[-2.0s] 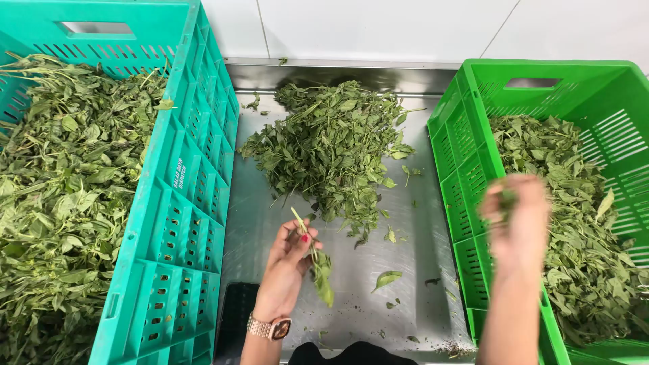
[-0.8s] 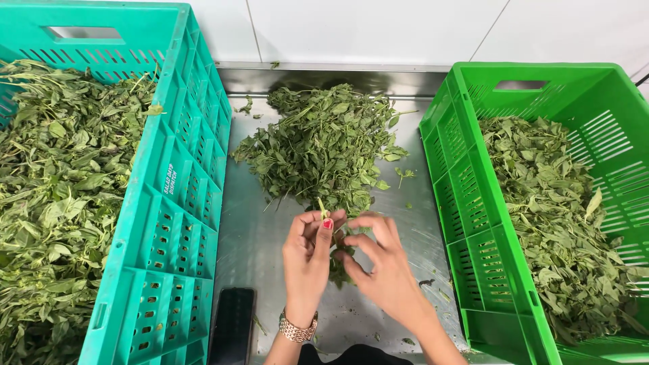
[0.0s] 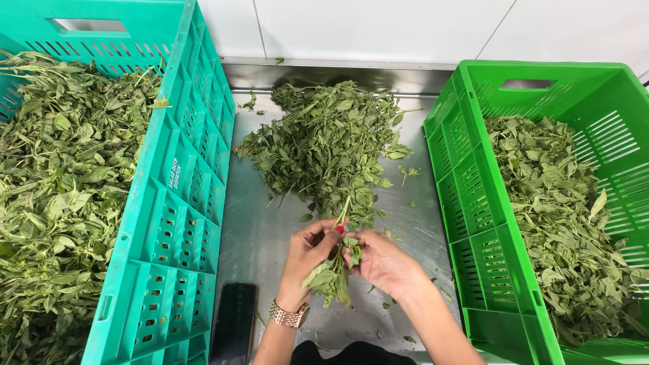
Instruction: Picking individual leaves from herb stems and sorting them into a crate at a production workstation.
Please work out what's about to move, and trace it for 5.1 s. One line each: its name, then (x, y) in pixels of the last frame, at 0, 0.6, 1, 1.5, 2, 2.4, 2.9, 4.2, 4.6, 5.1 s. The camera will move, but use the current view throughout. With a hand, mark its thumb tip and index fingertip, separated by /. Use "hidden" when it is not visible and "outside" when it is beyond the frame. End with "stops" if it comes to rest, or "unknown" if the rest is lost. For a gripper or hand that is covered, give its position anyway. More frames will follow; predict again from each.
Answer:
forked herb stem with leaves: (338, 249) (322, 251) (333, 257) (330, 257) (331, 257) (331, 256) (317, 250) (318, 246) (310, 243) (313, 243)
left hand: (338, 232)/(346, 223) (320, 230)/(322, 225) (334, 243)/(336, 235) (330, 241)/(337, 232) (331, 240)/(337, 234) (331, 240)/(339, 233) (318, 232)/(321, 224) (316, 238)/(321, 230) (300, 228)/(311, 221) (302, 229)/(315, 224)
right hand: (356, 234)/(349, 238) (349, 246)/(344, 246) (345, 244)/(348, 244) (349, 253)/(345, 250) (343, 261)/(337, 244) (345, 257)/(342, 244) (351, 255)/(352, 250) (342, 295)/(330, 289) (365, 236)/(356, 231) (334, 265)/(328, 250)

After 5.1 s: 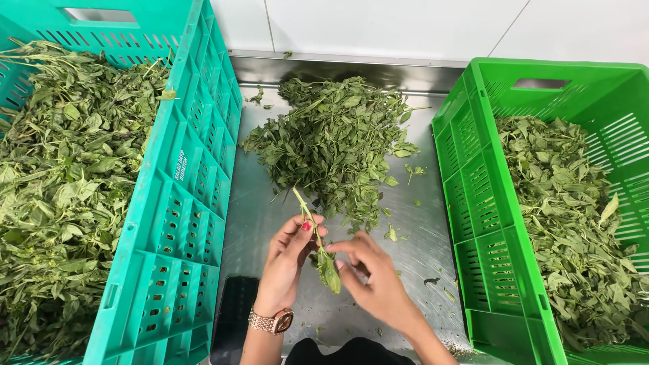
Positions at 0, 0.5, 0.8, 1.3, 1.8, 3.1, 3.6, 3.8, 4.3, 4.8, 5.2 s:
forked herb stem with leaves: (318, 240) (313, 252) (312, 254) (317, 252) (320, 252) (330, 254) (318, 244) (309, 245) (321, 248) (333, 251) (333, 256)
left hand: (308, 226)/(321, 221) (308, 240)/(306, 232) (306, 244)/(304, 234) (315, 246)/(314, 236) (320, 237)/(319, 233) (330, 234)/(330, 235) (312, 230)/(315, 221) (302, 231)/(307, 217) (317, 235)/(319, 223) (329, 241)/(342, 232) (341, 250)/(348, 236)
right hand: (339, 262)/(334, 248) (320, 290)/(332, 263) (324, 296)/(325, 272) (327, 288)/(323, 277) (326, 292)/(326, 278) (338, 297)/(347, 289) (363, 302)/(369, 293) (446, 359)/(438, 340) (451, 363)/(458, 356) (338, 284)/(347, 265) (344, 275)/(347, 273)

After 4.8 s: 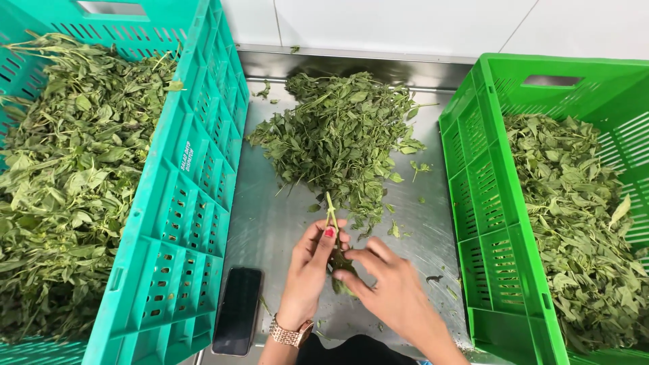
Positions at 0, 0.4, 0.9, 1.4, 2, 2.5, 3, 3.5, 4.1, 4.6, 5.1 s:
forked herb stem with leaves: (335, 243) (335, 248) (339, 252) (339, 252) (344, 251) (336, 243) (348, 245) (355, 259) (361, 285) (355, 269) (356, 274)
short broad-leaved herb sprig: hidden (356, 277) (361, 277) (367, 273) (374, 269) (393, 267) (398, 262) (398, 271) (393, 273) stops
left hand: (331, 233)/(344, 224) (343, 243)/(350, 229) (344, 242)/(352, 228) (338, 243)/(343, 242) (350, 246)/(360, 235) (349, 242)/(352, 224) (362, 254)/(363, 259) (378, 267)/(374, 265) (380, 279)/(380, 261) (376, 265)/(375, 259) (376, 270)/(377, 260)
right hand: (340, 275)/(348, 257) (346, 267)/(348, 265) (348, 262)/(355, 264) (358, 258)/(356, 252) (371, 248)/(372, 260) (384, 250)/(386, 263) (398, 244)/(398, 250) (406, 253)/(399, 255) (399, 256)/(391, 255) (403, 253)/(393, 245) (400, 253)/(388, 244)

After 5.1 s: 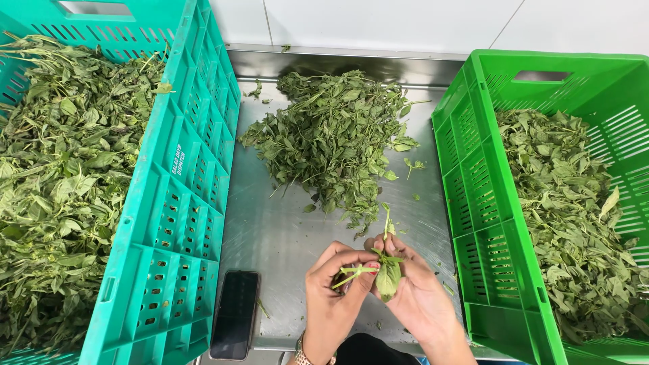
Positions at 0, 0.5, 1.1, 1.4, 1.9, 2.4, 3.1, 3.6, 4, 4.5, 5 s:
forked herb stem with leaves: (352, 274) (352, 274) (314, 258) (291, 256) (285, 260) (300, 247) (326, 235) (325, 247) (341, 252) (343, 252) (350, 262)
short broad-leaved herb sprig: (387, 271) (384, 272) (565, 211) hidden hidden hidden hidden hidden hidden hidden hidden
small narrow herb leaf: hidden hidden hidden (330, 275) (328, 274) (346, 273) (647, 272) hidden hidden hidden hidden
left hand: (371, 270)/(373, 260) (369, 271)/(369, 263) (322, 244)/(330, 246) (295, 240)/(304, 246) (297, 242)/(302, 244) (294, 233)/(307, 224) (319, 230)/(327, 211) (318, 244)/(329, 215) (336, 244)/(348, 225) (347, 259)/(354, 240) (351, 264)/(362, 254)
right hand: (395, 252)/(384, 243) (393, 248)/(382, 250) (586, 221)/(578, 219) (612, 226)/(633, 227) (321, 291)/(329, 268) (355, 287)/(352, 276) (643, 302)/(640, 294) (395, 281)/(376, 263) (361, 283)/(359, 270) (372, 269)/(364, 261) (372, 265)/(370, 264)

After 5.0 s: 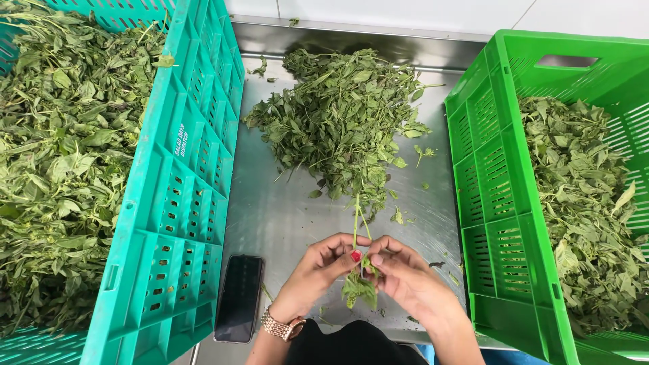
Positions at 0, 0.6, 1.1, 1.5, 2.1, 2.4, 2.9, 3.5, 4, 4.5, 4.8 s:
forked herb stem with leaves: (356, 253) (350, 257) (343, 256) (339, 251) (354, 256) (364, 257) (345, 222) (364, 224) (361, 257) (372, 260) (367, 256)
left hand: (357, 256)/(369, 245) (353, 257)/(348, 253) (351, 254)/(342, 252) (357, 260)/(343, 259) (376, 261)/(361, 258) (382, 267)/(367, 264) (350, 224)/(347, 218) (368, 221)/(364, 219) (373, 261)/(365, 251) (376, 259)/(383, 247) (371, 254)/(376, 233)
right hand: (380, 257)/(377, 257) (386, 265)/(387, 254) (371, 269)/(373, 257) (373, 273)/(377, 262) (391, 274)/(397, 262) (402, 271)/(403, 266) (432, 312)/(433, 309) (441, 316)/(441, 305) (396, 294)/(403, 256) (394, 276)/(390, 264) (389, 279)/(382, 270)

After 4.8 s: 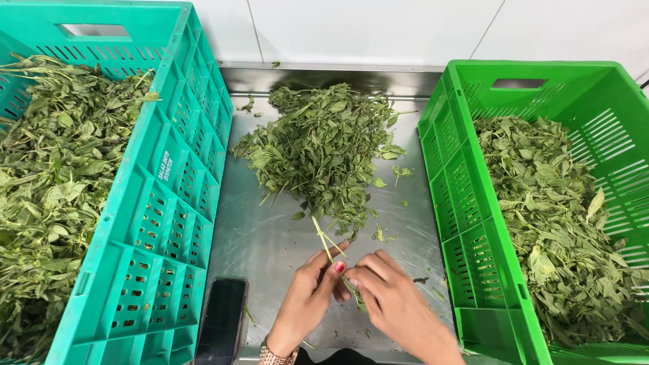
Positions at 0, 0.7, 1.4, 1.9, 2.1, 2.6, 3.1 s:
forked herb stem with leaves: (338, 266) (348, 275) (343, 260) (338, 265) (334, 263) (333, 263) (340, 266)
left hand: (341, 264)/(348, 244) (347, 267)/(364, 261) (336, 250)/(346, 256) (350, 270)/(357, 262) (347, 268)/(350, 262) (350, 268)/(353, 261) (360, 275)/(368, 262)
right hand: (358, 286)/(351, 278) (365, 287)/(358, 283) (405, 313)/(406, 284) (381, 298)/(391, 274) (397, 312)/(390, 302) (388, 297)/(376, 286) (373, 292)/(374, 274)

